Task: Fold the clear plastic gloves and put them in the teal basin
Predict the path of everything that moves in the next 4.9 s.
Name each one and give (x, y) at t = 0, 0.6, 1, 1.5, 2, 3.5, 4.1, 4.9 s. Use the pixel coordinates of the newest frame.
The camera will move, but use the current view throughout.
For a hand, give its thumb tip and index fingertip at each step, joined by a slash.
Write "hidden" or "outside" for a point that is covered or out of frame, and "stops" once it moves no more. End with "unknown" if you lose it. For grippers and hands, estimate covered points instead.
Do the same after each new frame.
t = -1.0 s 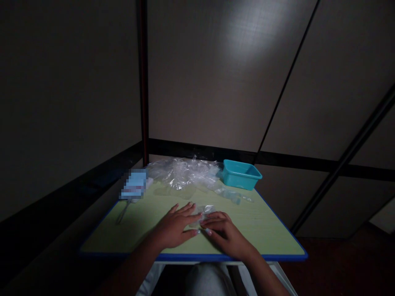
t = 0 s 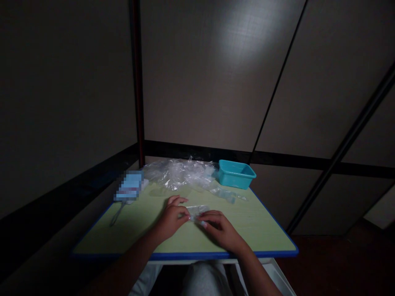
clear plastic glove: (197, 213) (195, 214) (194, 214) (192, 214) (200, 213) (196, 214) (200, 214) (189, 206)
left hand: (189, 216)/(189, 218) (186, 215)/(185, 216) (185, 214)/(183, 215) (182, 213)/(181, 214) (201, 229)/(202, 207) (202, 222)/(195, 201) (204, 228)/(194, 202) (202, 233)/(203, 205)
right hand: (203, 225)/(198, 221) (202, 229)/(197, 222) (201, 234)/(197, 226) (196, 241)/(190, 216) (194, 246)/(190, 214) (202, 225)/(199, 208) (211, 208)/(208, 207) (191, 205)/(189, 199)

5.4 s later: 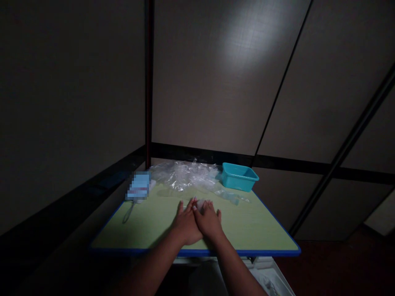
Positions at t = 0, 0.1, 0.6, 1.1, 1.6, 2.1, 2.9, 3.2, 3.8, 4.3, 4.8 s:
clear plastic glove: (199, 205) (200, 205) (194, 204) (194, 210) (193, 209) (192, 212) (189, 212) (190, 210) (201, 208) (193, 206) (192, 205)
left hand: (205, 228)/(207, 204) (205, 228)/(204, 205) (203, 225)/(204, 201) (182, 223)/(187, 208) (186, 228)/(194, 214) (188, 236)/(193, 229) (187, 231)/(196, 221) (184, 226)/(189, 212) (197, 227)/(201, 208) (202, 229)/(207, 206) (198, 227)/(199, 204)
right hand: (195, 208)/(204, 202) (196, 208)/(205, 202) (197, 210)/(195, 200) (201, 214)/(202, 200) (198, 215)/(202, 199) (199, 218)/(201, 201) (196, 217)/(190, 200) (199, 217)/(197, 200) (203, 210)/(203, 201) (196, 211)/(194, 199) (196, 211)/(195, 199)

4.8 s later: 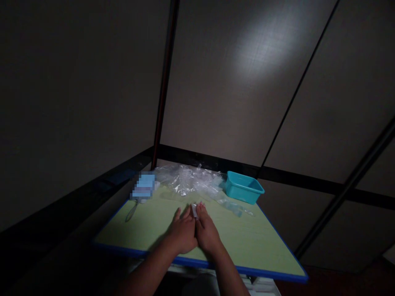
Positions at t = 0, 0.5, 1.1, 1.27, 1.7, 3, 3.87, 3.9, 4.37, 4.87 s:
clear plastic glove: (194, 211) (189, 218) (190, 219) (192, 220) (197, 220) (201, 221) (200, 217) (200, 217) (201, 199) (200, 202)
left hand: (198, 236)/(201, 211) (184, 226)/(186, 213) (187, 228)/(193, 218) (187, 228)/(193, 219) (192, 229)/(198, 220) (202, 231)/(206, 220) (198, 223)/(203, 211) (198, 223)/(204, 213) (200, 192)/(203, 197) (200, 193)/(202, 195)
right hand: (197, 218)/(197, 205) (196, 228)/(192, 208) (187, 231)/(194, 209) (190, 234)/(197, 214) (202, 225)/(203, 209) (211, 237)/(204, 230) (206, 228)/(197, 219) (206, 227)/(197, 218) (211, 185)/(208, 179) (204, 192)/(204, 198)

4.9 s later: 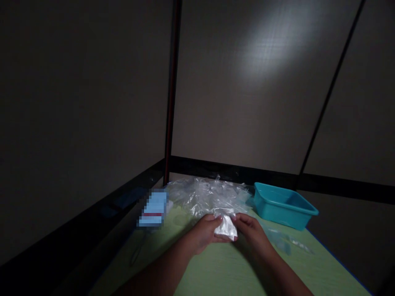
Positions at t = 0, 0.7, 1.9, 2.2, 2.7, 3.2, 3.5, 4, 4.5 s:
clear plastic glove: (226, 228) (223, 227) (269, 208) (276, 206) (231, 216) stops
clear plastic glove: (278, 241) (278, 241) (278, 241) (278, 241) (278, 241) (277, 288) (274, 226) (226, 220) (224, 222)
teal plastic basin: (283, 206) (283, 206) (283, 206) (283, 206) (250, 221) (242, 224) (243, 222) (239, 219) (239, 221)
left hand: (225, 217)/(228, 219) (224, 214)/(222, 218) (222, 207)/(222, 218) (221, 207)/(222, 219) (209, 200)/(224, 207) (213, 207)/(220, 207) (214, 209)/(215, 199) stops
right hand: (232, 217)/(232, 225) (232, 217)/(232, 225) (276, 204)/(281, 208) (284, 202)/(289, 209) (274, 263)/(275, 267) (284, 276)/(282, 276) (284, 210)/(287, 216) (230, 210)/(230, 209) (230, 215)/(229, 207)

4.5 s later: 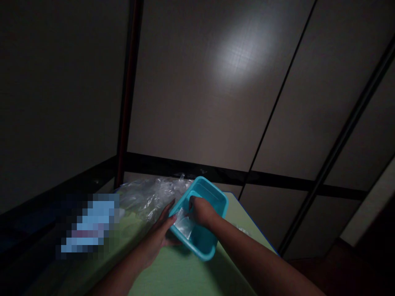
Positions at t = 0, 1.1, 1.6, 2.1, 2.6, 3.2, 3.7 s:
clear plastic glove: (185, 221) (184, 228) (189, 227) (190, 234) (185, 241) (185, 255) (184, 257)
teal plastic basin: (199, 218) (201, 221) (202, 223) (202, 228) (204, 240) (204, 248) (203, 248)
left hand: (175, 214)/(174, 201) (176, 211)/(185, 213) (176, 210)/(186, 214) (176, 211)/(186, 218) (175, 213)/(188, 227) (174, 211)/(184, 232) (173, 212)/(184, 231)
right hand: (190, 216)/(190, 208) (186, 234)/(183, 230) (194, 215)/(188, 216) (196, 222)/(185, 227) (189, 256)/(185, 246) (192, 256)/(187, 251) (197, 264)/(187, 262)

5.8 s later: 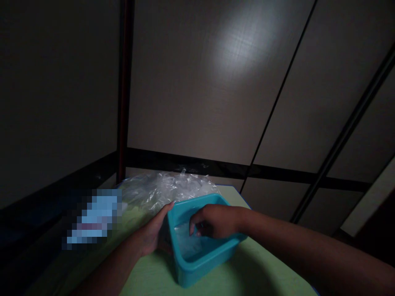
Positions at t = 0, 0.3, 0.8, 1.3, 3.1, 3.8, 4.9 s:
clear plastic glove: (188, 243) (184, 239) (186, 240) (187, 229) (187, 229) hidden hidden
teal plastic basin: (204, 239) (204, 237) (205, 238) (205, 232) (197, 230) (224, 214) (230, 188)
right hand: (202, 236)/(192, 237) (205, 238)/(193, 249) (203, 243)/(195, 247) (208, 204)/(202, 202) (207, 227)/(198, 223) (233, 224)/(239, 229) (228, 190)/(228, 186)

